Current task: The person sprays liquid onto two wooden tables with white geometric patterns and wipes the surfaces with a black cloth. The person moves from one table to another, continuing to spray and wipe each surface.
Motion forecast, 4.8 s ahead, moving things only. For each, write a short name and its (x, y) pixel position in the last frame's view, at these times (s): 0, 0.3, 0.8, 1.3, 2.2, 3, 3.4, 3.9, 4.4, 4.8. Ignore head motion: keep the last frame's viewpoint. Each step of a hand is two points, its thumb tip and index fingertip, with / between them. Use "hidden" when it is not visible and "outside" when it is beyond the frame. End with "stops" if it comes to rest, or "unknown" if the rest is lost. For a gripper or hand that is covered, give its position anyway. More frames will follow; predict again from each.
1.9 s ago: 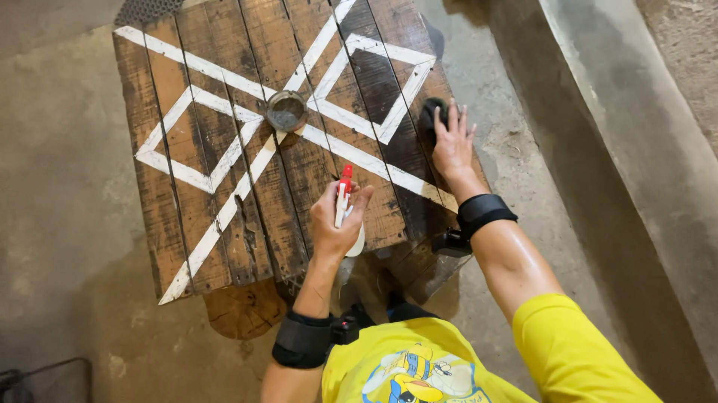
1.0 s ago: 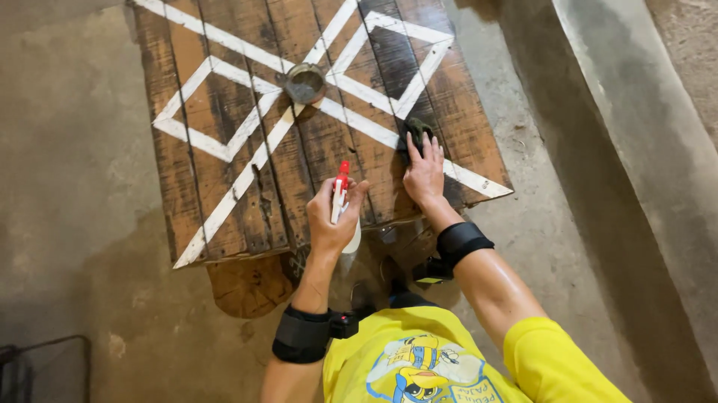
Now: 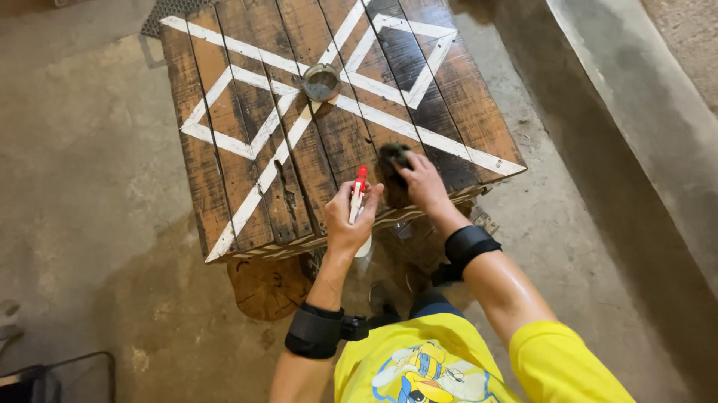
white spray bottle with red nozzle: (358, 204) (379, 197) (413, 183) (408, 190) (408, 195) (352, 228) (338, 232) (349, 206) (398, 173) (429, 167)
black cloth: (394, 160) (427, 146) (475, 123) (426, 157) (488, 148) (390, 186) (377, 185) (366, 152) (426, 158) (492, 141)
left hand: (379, 187)/(368, 192) (401, 180)/(388, 186) (436, 164)/(422, 169) (427, 171)/(415, 176) (429, 178)/(416, 186) (372, 209)/(364, 212) (357, 213)/(348, 218) (367, 188)/(357, 195) (419, 156)/(408, 161) (454, 153)/(440, 157)
right hand: (409, 179)/(392, 162) (441, 163)/(427, 145) (473, 142)/(482, 108) (433, 172)/(426, 148) (483, 168)/(495, 142) (391, 205)/(389, 179) (382, 199)/(375, 178) (370, 166)/(363, 141) (440, 180)/(424, 155) (496, 158)/(491, 132)

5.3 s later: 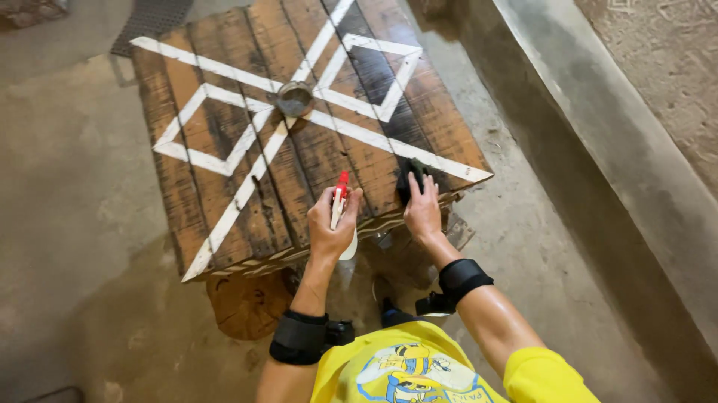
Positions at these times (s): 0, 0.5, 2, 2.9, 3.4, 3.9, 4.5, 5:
white spray bottle with red nozzle: (340, 209) (205, 310) outside outside outside outside outside outside
black cloth: (411, 178) (316, 238) (88, 371) (59, 275) (22, 206) outside outside outside
left hand: (356, 192)/(349, 196) (220, 289)/(216, 296) outside outside outside outside outside outside
right hand: (413, 196)/(413, 170) (327, 229)/(320, 220) (86, 367)/(85, 366) (49, 275)/(66, 258) (3, 209)/(30, 198) outside outside outside

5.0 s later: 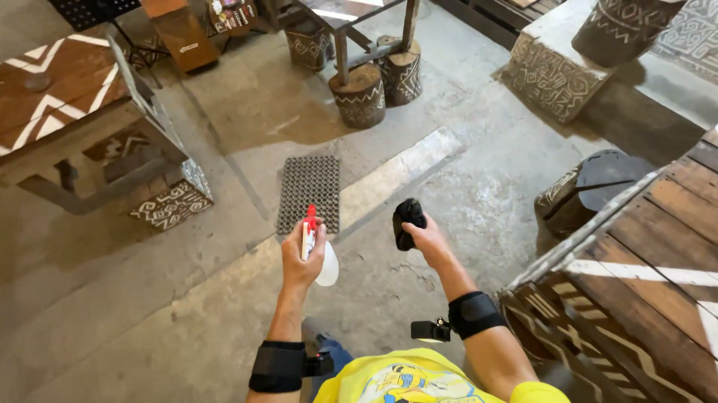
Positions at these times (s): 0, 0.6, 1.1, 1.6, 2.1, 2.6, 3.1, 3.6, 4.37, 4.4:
white spray bottle with red nozzle: (313, 243) (195, 147) (155, 97) (87, 57) outside outside outside outside outside outside
black cloth: (408, 222) (305, 144) (248, 98) (178, 61) (81, 56) (56, 56) (54, 52) (66, 91) (65, 108) (64, 109)
left hand: (322, 227)/(321, 222) (204, 136)/(205, 134) (163, 86)/(163, 89) (93, 46)/(94, 45) outside outside outside outside outside outside
right hand: (405, 224)/(404, 213) (301, 145)/(306, 141) (245, 101)/(250, 100) (173, 57)/(182, 56) (75, 55)/(86, 54) (48, 56)/(58, 56) (50, 53)/(57, 50) (63, 94)/(71, 86) (62, 120)/(70, 104) (62, 121)/(70, 104)

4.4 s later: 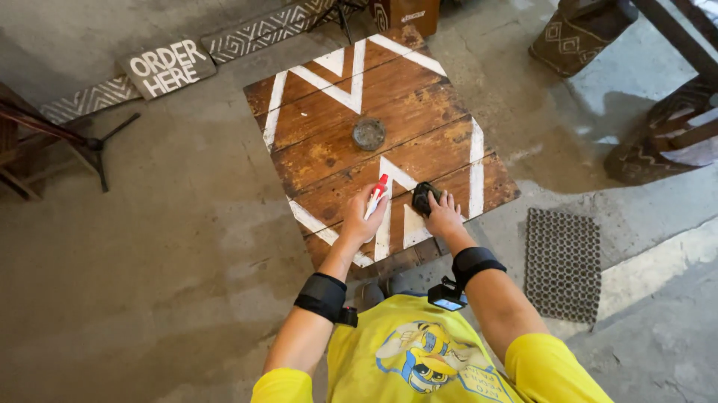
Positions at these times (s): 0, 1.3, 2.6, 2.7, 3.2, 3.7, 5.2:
white spray bottle with red nozzle: (374, 204) (348, 191) (382, 209) (397, 212) (436, 226) (431, 206) (490, 210)
black cloth: (424, 198) (420, 196) (437, 217) (450, 217) (473, 195) (467, 168) (495, 149)
left hand: (387, 196)/(383, 190) (367, 184)/(363, 182) (409, 200)/(404, 194) (423, 198)/(416, 193) (461, 200)/(449, 196) (449, 176)/(434, 179) (493, 179)/(477, 193)
right hand: (425, 219)/(431, 190) (420, 218)/(425, 191) (437, 226)/(452, 211) (450, 226)/(464, 211) (478, 208)/(486, 186) (475, 177)/(475, 155) (502, 146)/(493, 136)

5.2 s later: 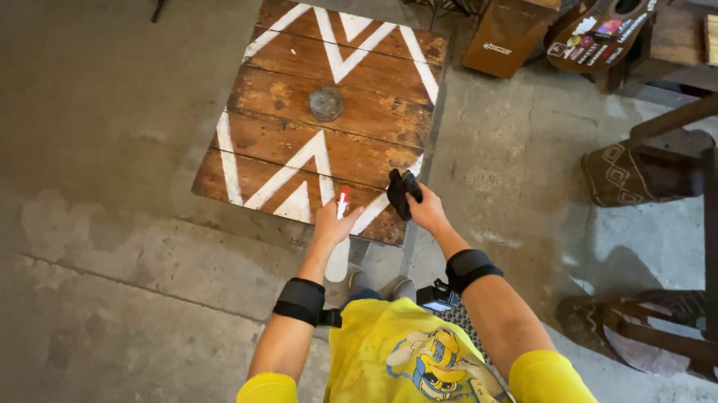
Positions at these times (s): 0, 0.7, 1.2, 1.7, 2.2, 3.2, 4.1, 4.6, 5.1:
white spray bottle with red nozzle: (340, 233) (341, 241) (361, 230) (361, 225) (342, 222) (339, 210) (335, 223) (347, 212) (361, 212)
black cloth: (403, 193) (392, 172) (385, 163) (355, 152) (338, 163) (312, 143) (287, 203) (308, 162) (326, 131)
left hand: (362, 209)/(345, 212) (359, 215)/(345, 219) (368, 206)/(354, 218) (367, 200)/(351, 213) (344, 198)/(331, 208) (336, 187)/(316, 197) (333, 207)/(321, 218) (344, 199)/(332, 208) (358, 200)/(347, 209)
right hand: (408, 194)/(412, 181) (395, 173)/(400, 162) (392, 163)/(391, 151) (360, 160)/(355, 137) (343, 181)/(331, 151) (319, 167)/(301, 148) (313, 217)/(287, 217) (329, 180)/(307, 174) (341, 152)/(324, 135)

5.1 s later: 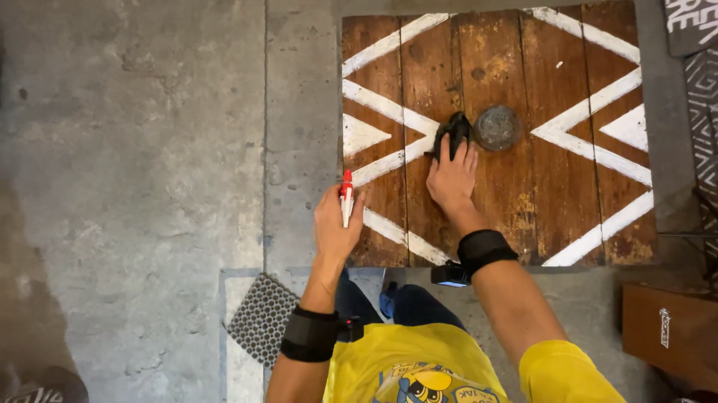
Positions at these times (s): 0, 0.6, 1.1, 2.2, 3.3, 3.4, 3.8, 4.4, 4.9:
white spray bottle with red nozzle: (347, 205) (324, 226) (319, 229) (321, 254) (343, 299) (351, 303) (366, 314) (330, 320) (328, 327)
black cloth: (452, 135) (392, 146) (359, 180) (435, 182) (400, 219) (408, 216) (464, 219) (406, 240) (337, 259)
left hand: (360, 197)/(347, 187) (340, 215)/(325, 209) (337, 221)/(323, 212) (340, 245)/(328, 237) (363, 291)/(351, 280) (371, 296)/(361, 285) (383, 304)/(371, 294) (348, 308)/(337, 299) (344, 316)/(336, 307)
right hand: (433, 162)/(448, 134) (375, 173)/(378, 145) (348, 214)/(340, 185) (414, 204)/(424, 179) (393, 247)/(394, 220) (397, 245)/(399, 218) (444, 248)/(453, 219) (384, 264)/(392, 240) (349, 287)/(338, 273)

